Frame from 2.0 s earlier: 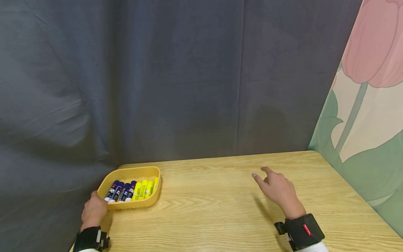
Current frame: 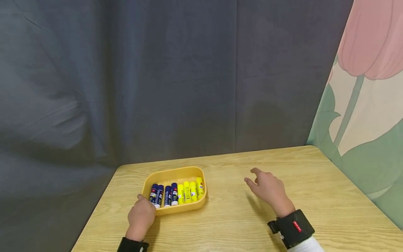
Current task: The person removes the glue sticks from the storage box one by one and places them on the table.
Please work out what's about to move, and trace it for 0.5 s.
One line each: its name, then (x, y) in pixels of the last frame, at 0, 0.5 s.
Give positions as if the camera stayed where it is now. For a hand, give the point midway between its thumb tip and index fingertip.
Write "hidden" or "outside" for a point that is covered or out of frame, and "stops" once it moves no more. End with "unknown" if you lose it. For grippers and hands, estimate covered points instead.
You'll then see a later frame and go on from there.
right hand: (253, 176) (227, 179)

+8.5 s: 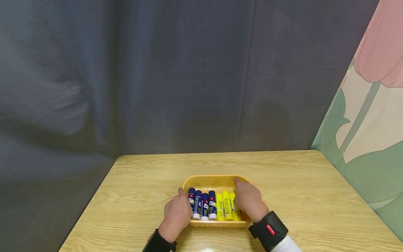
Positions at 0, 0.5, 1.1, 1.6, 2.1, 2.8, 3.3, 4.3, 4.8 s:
yellow glue stick: (239, 197) (240, 190) (244, 189) (249, 189) (254, 189) (261, 190) (263, 192) (264, 198) (263, 200)
right hand: (239, 189) (242, 183) (245, 183) (249, 183) (253, 184) (259, 185) (263, 185) (262, 188) (264, 192)

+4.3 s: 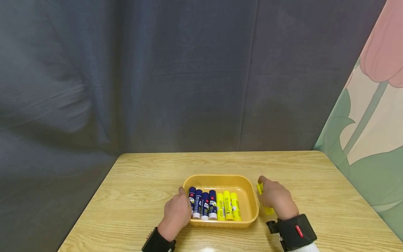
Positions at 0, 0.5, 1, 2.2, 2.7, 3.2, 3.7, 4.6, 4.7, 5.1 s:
right hand: (263, 189) (265, 192) (264, 194) (264, 194) (265, 193) (264, 186) (251, 185) (238, 195) stops

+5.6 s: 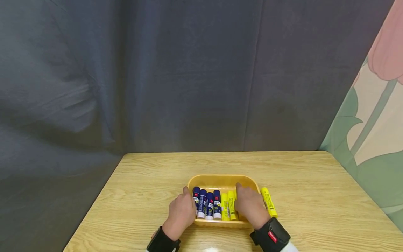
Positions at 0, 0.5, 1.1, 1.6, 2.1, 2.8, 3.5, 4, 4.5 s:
yellow glue stick: (237, 202) (237, 199) (236, 198) (238, 194) (242, 189) (252, 188) (264, 186) (271, 188) (276, 192)
right hand: (242, 193) (242, 190) (240, 190) (241, 186) (244, 183) (251, 180) (265, 178) (273, 180) (277, 183)

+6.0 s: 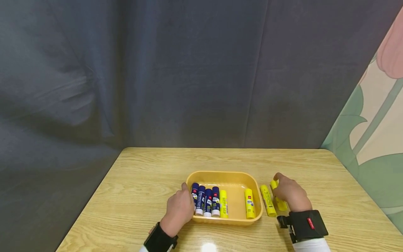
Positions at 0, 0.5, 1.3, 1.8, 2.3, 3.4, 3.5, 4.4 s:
right hand: (280, 187) (279, 189) (278, 189) (279, 189) (280, 187) (265, 186) (262, 186) (247, 201)

